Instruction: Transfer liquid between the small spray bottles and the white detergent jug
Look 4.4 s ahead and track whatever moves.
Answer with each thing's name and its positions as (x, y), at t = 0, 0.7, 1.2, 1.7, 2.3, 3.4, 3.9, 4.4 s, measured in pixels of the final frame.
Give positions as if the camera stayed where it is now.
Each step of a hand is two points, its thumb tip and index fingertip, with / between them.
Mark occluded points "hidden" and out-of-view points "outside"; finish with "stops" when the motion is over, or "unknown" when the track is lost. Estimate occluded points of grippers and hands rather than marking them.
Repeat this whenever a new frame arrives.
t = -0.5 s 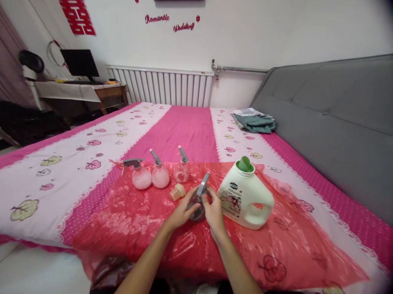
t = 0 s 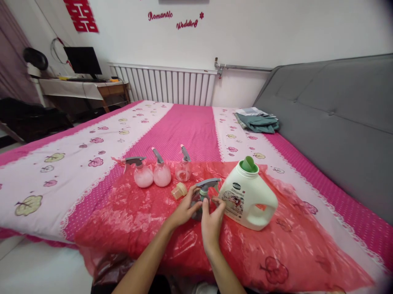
gray translucent spray bottle: (200, 203) (199, 203) (198, 203) (198, 204) (196, 204) (197, 195) stops
translucent yellowish detergent cap: (179, 191) (179, 191) (179, 191) (179, 191) (179, 191) (179, 191) (179, 189) (153, 188)
left hand: (202, 202)/(200, 185) (199, 203)/(198, 186) (201, 204)/(203, 186) (203, 206)/(200, 187) (199, 203)/(192, 184) (200, 201)/(196, 186) (177, 197)/(179, 185) (152, 193)/(146, 187)
right hand: (207, 196)/(212, 193) (202, 194)/(206, 197) (203, 194)/(201, 181) (199, 187)/(203, 182) (198, 191)/(201, 186) (198, 186)/(201, 185) (198, 186)/(203, 181) (216, 210)/(219, 198)

